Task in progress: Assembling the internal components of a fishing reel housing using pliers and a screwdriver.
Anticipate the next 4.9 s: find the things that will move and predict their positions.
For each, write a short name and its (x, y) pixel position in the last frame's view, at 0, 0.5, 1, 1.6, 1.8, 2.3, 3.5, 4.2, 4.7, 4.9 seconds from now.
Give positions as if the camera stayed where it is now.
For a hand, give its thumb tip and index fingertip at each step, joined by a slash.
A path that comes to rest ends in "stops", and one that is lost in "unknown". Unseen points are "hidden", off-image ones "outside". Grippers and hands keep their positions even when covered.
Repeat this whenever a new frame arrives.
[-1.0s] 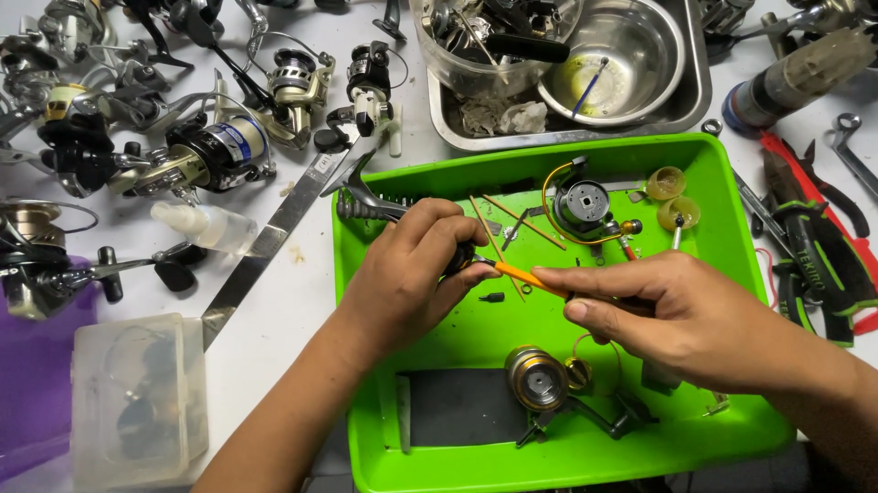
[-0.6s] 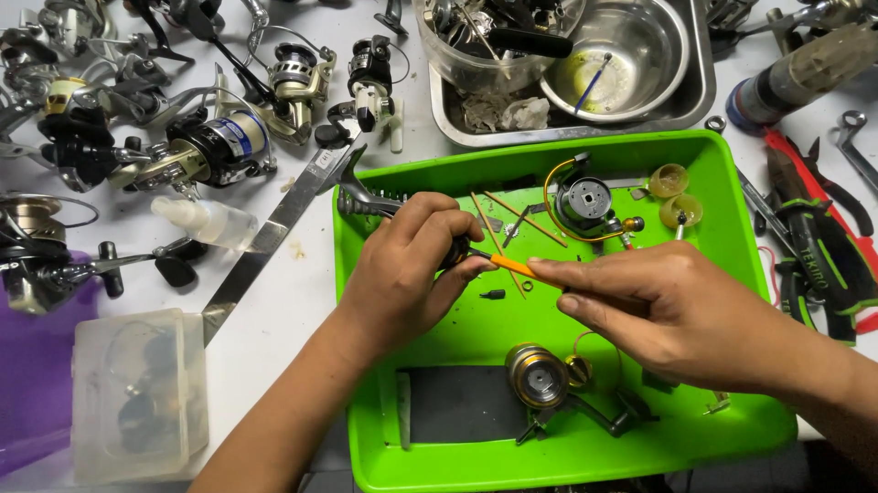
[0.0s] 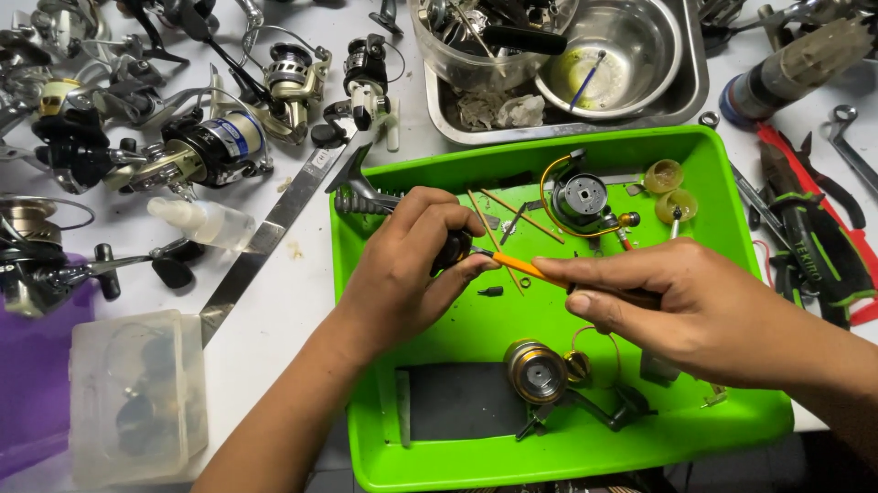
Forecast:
dark fishing reel housing: (436, 241) (439, 244) (441, 245) (434, 243) (431, 243) (428, 240) (412, 237) (399, 232) stops
orange screwdriver: (565, 283) (567, 289) (567, 293) (557, 285) (553, 282) (552, 278) (623, 280) (594, 279) (590, 284) (591, 287)
left hand: (493, 260)/(475, 228) (495, 265)/(477, 230) (492, 266)/(475, 229) (483, 260)/(467, 230) (479, 257)/(463, 230) (475, 252)/(462, 227) (458, 249)/(448, 217) (439, 243)/(433, 214) (426, 234)/(421, 201) (428, 239)/(423, 205)
right hand: (578, 306)/(532, 266) (581, 308)/(533, 272) (572, 311)/(525, 273) (561, 312)/(510, 262) (561, 309)/(508, 261) (561, 309)/(505, 258) (638, 313)/(606, 256) (604, 312)/(593, 274) (602, 315)/(594, 275) (601, 305)/(597, 275)

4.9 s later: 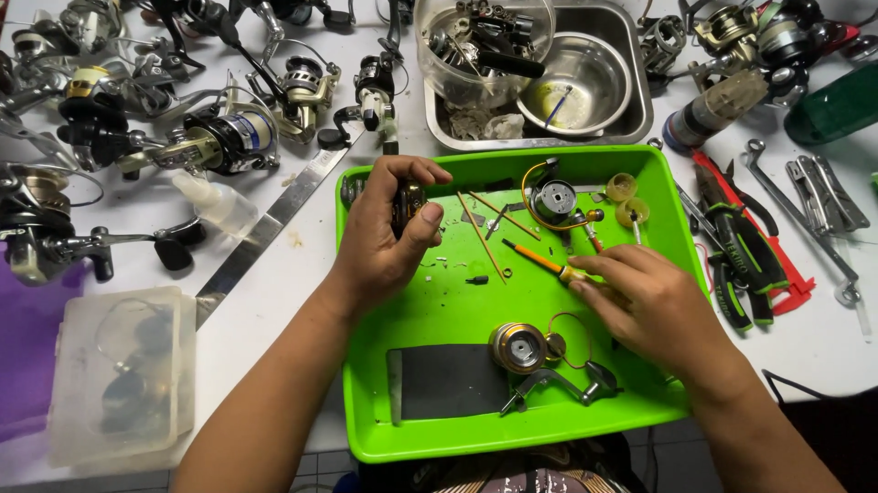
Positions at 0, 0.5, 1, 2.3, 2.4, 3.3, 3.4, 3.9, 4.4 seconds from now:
dark fishing reel housing: (405, 203) (414, 214) (431, 222) (441, 222) (444, 224) (455, 231) stops
small black reel part: (477, 281) (478, 281) hidden (528, 209) (530, 210) (498, 233) stops
left hand: (435, 209)/(429, 185) (452, 226)/(428, 192) (471, 242)/(450, 201) (474, 240)/(475, 193) (472, 240)/(485, 197) (491, 250)/(485, 210) (494, 251)/(491, 214) (487, 241)/(486, 221) (486, 240)/(483, 224)
right hand: (574, 289)/(570, 263) (493, 283)/(494, 278) (509, 243)/(498, 233) (528, 220)/(524, 196) (527, 221)/(527, 200) (503, 242)/(503, 225) stops

